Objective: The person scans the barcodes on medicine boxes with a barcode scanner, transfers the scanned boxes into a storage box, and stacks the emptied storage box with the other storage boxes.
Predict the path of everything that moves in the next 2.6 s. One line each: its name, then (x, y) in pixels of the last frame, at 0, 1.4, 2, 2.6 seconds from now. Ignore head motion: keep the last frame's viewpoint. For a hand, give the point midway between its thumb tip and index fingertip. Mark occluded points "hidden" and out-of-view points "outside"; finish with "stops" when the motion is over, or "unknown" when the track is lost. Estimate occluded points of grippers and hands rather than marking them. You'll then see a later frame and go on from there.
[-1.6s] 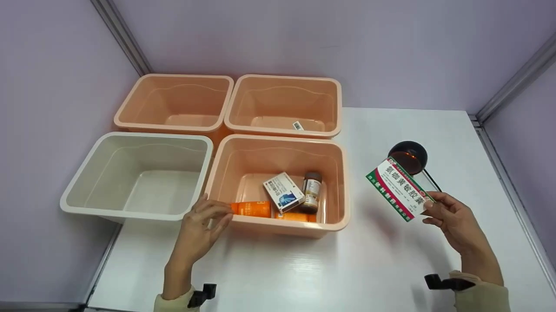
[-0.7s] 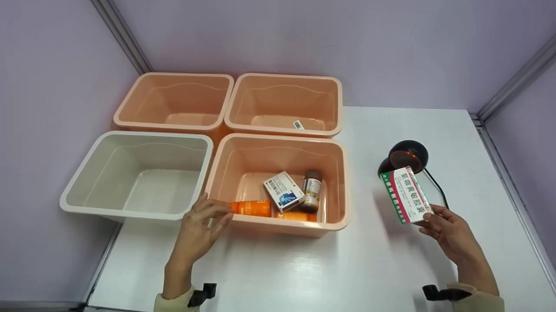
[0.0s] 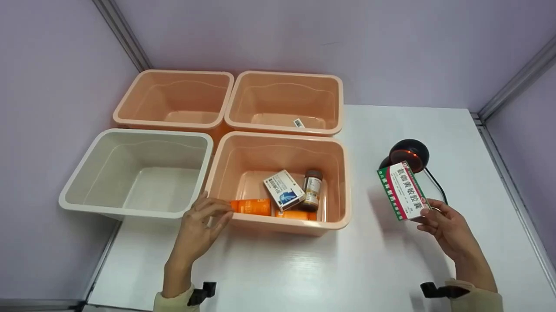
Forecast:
green, red and white medicine box: (403, 191) (384, 155) (370, 133) (354, 117)
right hand: (421, 204) (405, 165) (391, 140) (375, 123)

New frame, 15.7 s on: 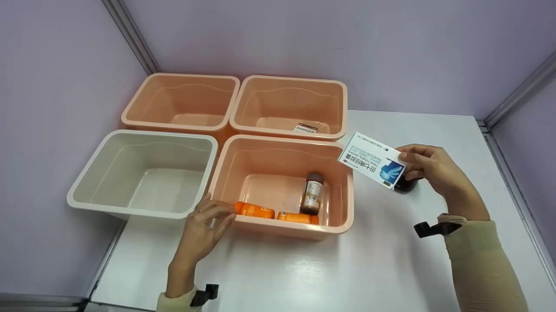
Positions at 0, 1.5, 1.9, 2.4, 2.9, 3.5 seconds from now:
white and blue medicine box: (373, 160) (394, 187) (395, 188) (392, 175) (386, 160) (374, 139)
right hand: (395, 154) (415, 183) (416, 184) (415, 173) (411, 158) (400, 138)

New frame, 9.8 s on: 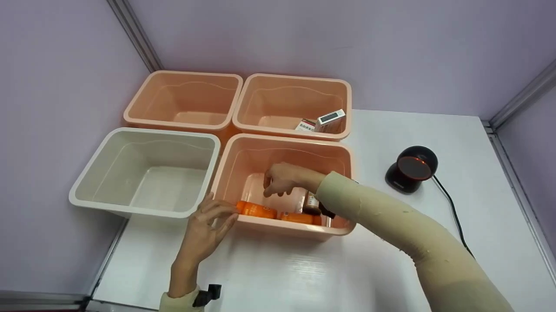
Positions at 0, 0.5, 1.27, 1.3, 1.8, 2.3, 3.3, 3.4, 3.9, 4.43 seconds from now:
orange tube: (257, 210) (257, 210) (256, 210) (256, 210) (254, 210) (254, 210) (270, 199) (271, 199) (276, 188) hidden
right hand: (266, 192) (267, 203) (270, 214) (270, 214) (272, 213) (270, 211) (277, 191) (277, 189) (283, 178) unknown

